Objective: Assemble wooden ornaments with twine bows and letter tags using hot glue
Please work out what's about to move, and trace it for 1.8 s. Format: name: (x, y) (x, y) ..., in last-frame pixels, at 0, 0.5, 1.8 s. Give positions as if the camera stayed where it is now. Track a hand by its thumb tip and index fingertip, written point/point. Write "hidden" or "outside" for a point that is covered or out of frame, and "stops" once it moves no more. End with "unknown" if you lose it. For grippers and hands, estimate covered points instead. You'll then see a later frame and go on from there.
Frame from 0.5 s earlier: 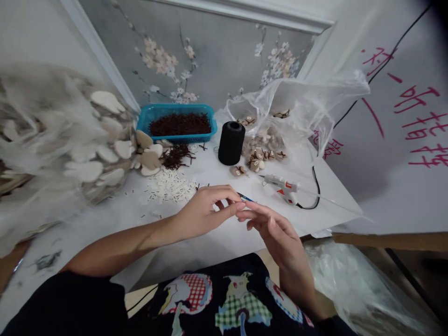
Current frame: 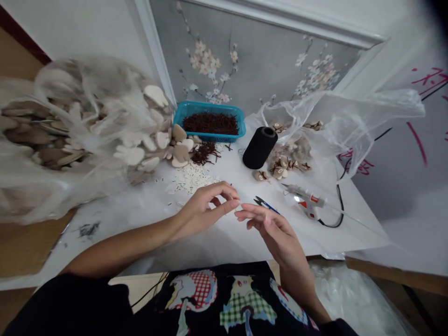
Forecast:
left hand: (238, 201)/(238, 203) (205, 219)/(200, 202) (84, 244)/(64, 237)
right hand: (264, 214)/(244, 207) (216, 213)/(199, 217) (140, 224)/(136, 231)

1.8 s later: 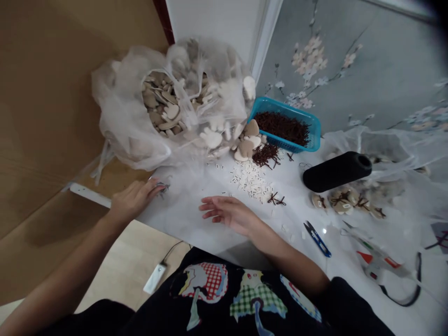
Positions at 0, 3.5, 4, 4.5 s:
right hand: (215, 196)/(205, 200) (281, 240)/(274, 219) (277, 240)/(269, 228) (293, 243)/(283, 236)

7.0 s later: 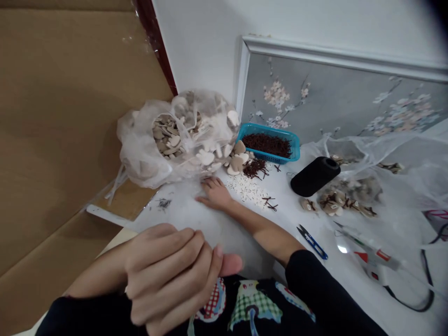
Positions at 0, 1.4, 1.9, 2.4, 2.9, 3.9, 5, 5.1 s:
plain wooden rabbit-shaped cutout: hidden hidden hidden (240, 154) (268, 222) (276, 230) stops
black thread spool: (315, 176) (315, 176) (315, 176) (315, 176) (315, 176) (305, 161) (329, 154) (329, 154)
white hot glue gun with orange trigger: (371, 256) (371, 256) (371, 256) (371, 256) (371, 256) hidden (375, 238) (381, 241)
left hand: (207, 258)/(214, 279) (245, 245)/(243, 245) unknown
right hand: (196, 200)/(199, 186) (232, 199)/(239, 187) (243, 213)/(240, 204) (271, 225)/(264, 214) (275, 231)/(276, 212) (305, 156)/(314, 144) (370, 245)/(370, 248) (378, 246)/(376, 253)

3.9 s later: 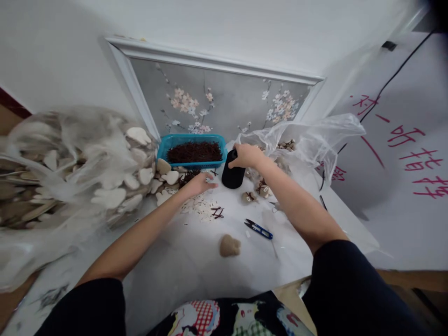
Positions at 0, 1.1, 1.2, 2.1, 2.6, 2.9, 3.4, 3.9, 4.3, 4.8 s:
black thread spool: (234, 168) (244, 160) (244, 160) (237, 169) (233, 169) (238, 165) stops
white hot glue gun with orange trigger: hidden (300, 210) (304, 210) (317, 213) stops
left hand: (218, 186)/(213, 181) (243, 231)/(232, 243) (242, 236)/(234, 248) (197, 207)/(191, 228) (193, 239)/(192, 244) (208, 251)/(194, 247) (229, 254)/(210, 247) (233, 249)/(219, 246) (230, 247)/(215, 248) (231, 255)/(224, 232)
right hand: (230, 165)/(235, 151) (298, 218)/(299, 219) (302, 216)/(303, 221) (235, 170)/(247, 152) (228, 172)/(232, 146) (219, 245)/(214, 220) (271, 223)/(236, 247) (253, 220)/(240, 242) (232, 226)/(238, 239) (247, 225)/(244, 229)

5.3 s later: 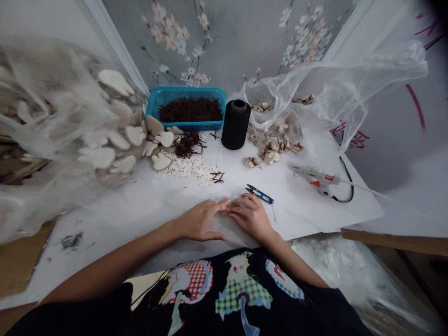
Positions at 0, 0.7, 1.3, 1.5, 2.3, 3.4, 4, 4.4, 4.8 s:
plain wooden rabbit-shaped cutout: (225, 209) (225, 208) (224, 188) (198, 186) (205, 217) (208, 234) (203, 249) (210, 224) (213, 247)
left hand: (222, 240)/(229, 201) (221, 243)/(225, 197) (169, 187)/(183, 187) (163, 200)/(185, 195) (195, 222)/(197, 200) (193, 250)/(205, 246) (215, 224)/(200, 238) (200, 286)/(197, 261) (217, 266)/(201, 251)
right hand: (231, 214)/(229, 212) (232, 209)/(228, 212) (230, 193)/(229, 198) (209, 189)/(207, 194) (213, 220)/(212, 225) (221, 242)/(218, 246) (215, 252)/(211, 258) (220, 233)/(219, 236) (218, 248)/(213, 255)

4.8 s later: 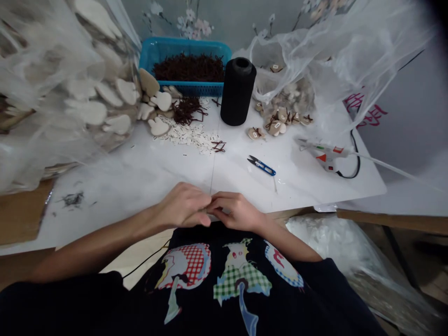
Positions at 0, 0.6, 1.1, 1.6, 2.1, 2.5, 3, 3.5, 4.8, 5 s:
plain wooden rabbit-shaped cutout: (209, 211) (213, 190) (224, 184) (220, 184) (216, 187) (222, 202) (235, 189) (228, 182) stops
left hand: (211, 220)/(197, 211) (203, 237)/(201, 221) (213, 211)/(200, 209) (228, 196)/(215, 194) (223, 205)/(210, 209) (226, 206)/(216, 210) (235, 187)/(220, 186) (225, 198)/(216, 188) (220, 182)/(210, 181) (220, 183)/(210, 182)
right hand: (214, 209)/(209, 215) (221, 197)/(221, 197) (231, 190)/(232, 188) (227, 188)/(228, 185) (224, 192)/(223, 191) (225, 207)/(219, 206) (241, 191)/(237, 192) (233, 178)/(232, 180) (230, 179)/(227, 182) (230, 180)/(228, 182)

